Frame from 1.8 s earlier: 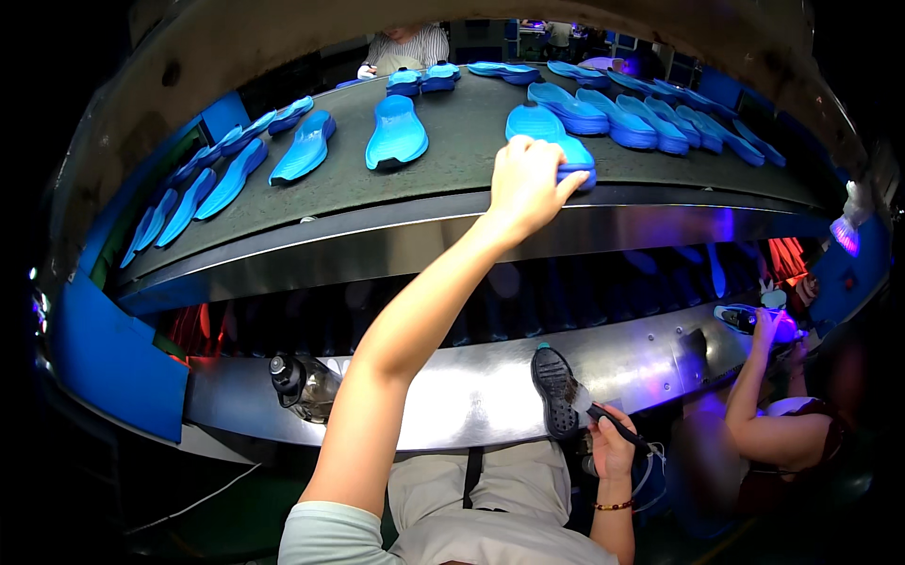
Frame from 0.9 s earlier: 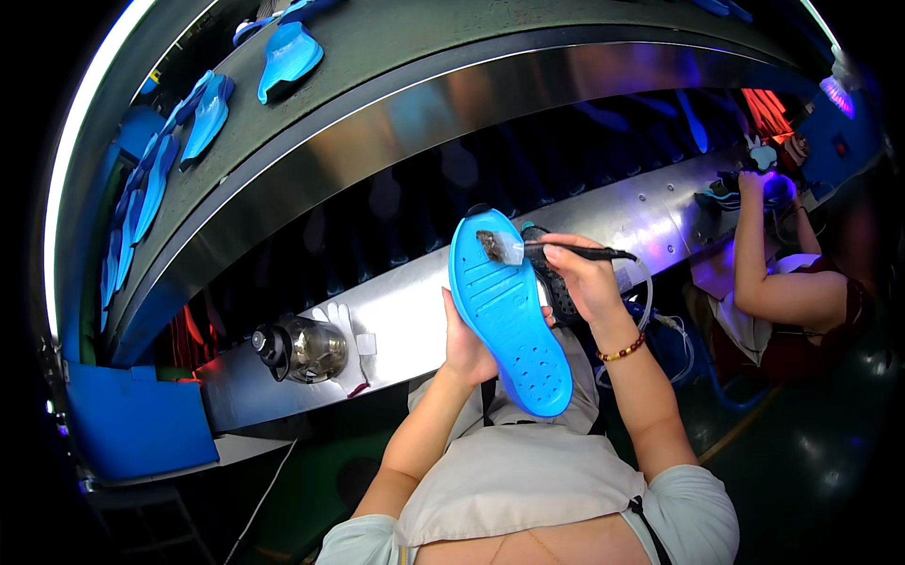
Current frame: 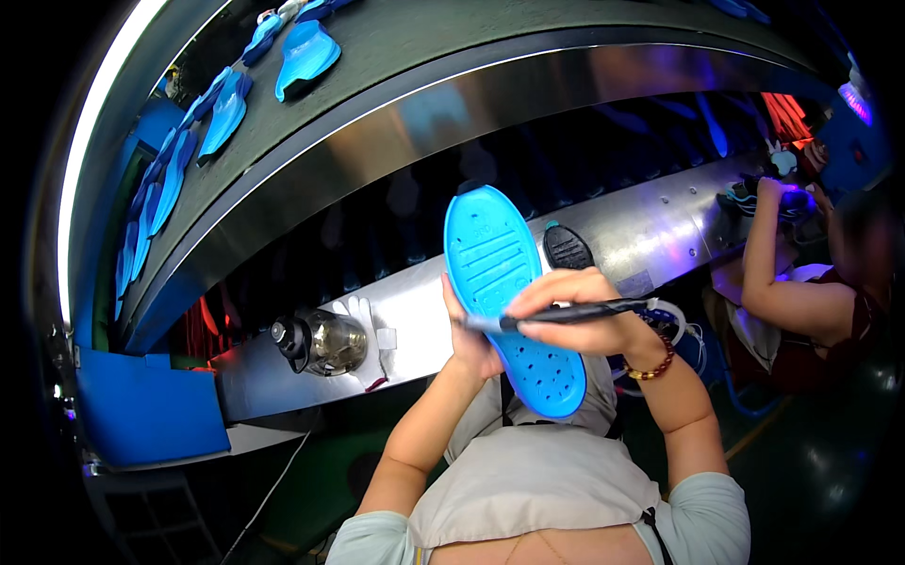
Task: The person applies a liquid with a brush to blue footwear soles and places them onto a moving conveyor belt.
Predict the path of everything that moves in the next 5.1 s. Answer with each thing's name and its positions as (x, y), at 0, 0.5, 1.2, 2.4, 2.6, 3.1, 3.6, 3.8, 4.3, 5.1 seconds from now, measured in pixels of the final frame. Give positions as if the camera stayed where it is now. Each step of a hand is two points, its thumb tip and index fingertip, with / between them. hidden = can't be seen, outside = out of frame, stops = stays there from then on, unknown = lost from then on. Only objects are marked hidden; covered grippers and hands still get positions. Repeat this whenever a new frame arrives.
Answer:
blue shoe sole: (509, 297) (461, 263) (419, 250) (538, 315) (524, 309) (510, 301) (487, 294) (462, 285) (471, 196) (504, 182)
black-handled brush with tube: (554, 315) (572, 312) (601, 314) (614, 342) (618, 301) (585, 281) (569, 331) (598, 319) (587, 301) (606, 299)
left hand: (440, 275)/(513, 256) (383, 277)/(480, 227) (336, 266)/(435, 196) (490, 299)/(512, 305) (456, 291)/(488, 295) (436, 258)/(516, 244) (399, 267)/(480, 226) (369, 263)/(452, 215) (400, 266)/(477, 208) (437, 222)/(485, 193)
right hand: (536, 318)/(527, 300) (558, 332)/(543, 313) (580, 332)/(568, 314) (605, 359)/(589, 349) (609, 334)/(593, 320) (563, 300)/(553, 283) (551, 345)/(539, 328) (574, 356)/(559, 338) (591, 316)/(579, 297) (584, 322)/(575, 307)

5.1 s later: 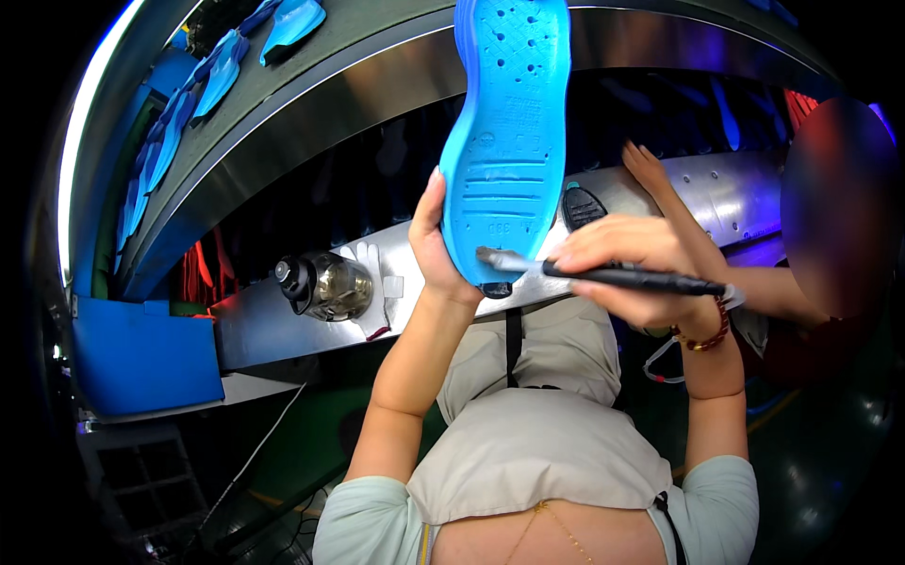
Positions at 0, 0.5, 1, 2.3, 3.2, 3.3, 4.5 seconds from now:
blue shoe sole: (506, 141) (568, 234) (540, 263) (529, 214) (500, 200) (496, 189) outside
black-handled brush with tube: (601, 274) (622, 321) (643, 296) (578, 196) (647, 230) (671, 226) (672, 271)
left hand: (432, 178)/(485, 151) (516, 214)/(543, 222) (506, 237)/(520, 255) (508, 213)/(523, 216) (456, 216)/(484, 207) (442, 211)/(471, 196) outside
right hand: (575, 296)/(568, 278) (597, 324)/(580, 319) (629, 303)/(612, 293) (566, 174)/(566, 199) (695, 195)/(666, 212) (710, 203)/(683, 214) (705, 271)/(685, 266)

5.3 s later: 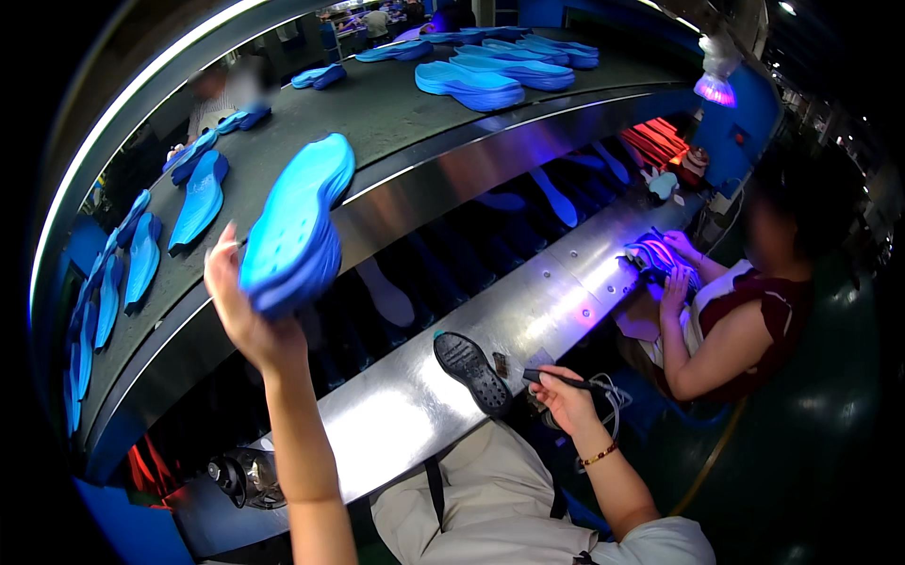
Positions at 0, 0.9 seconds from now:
black-handled brush with tube: (546, 377) (432, 388)
blue shoe sole: (297, 226) (427, 450)
left hand: (239, 251)/(251, 219) (364, 445)/(429, 417)
right hand: (545, 379)/(541, 369) (425, 392)/(419, 383)

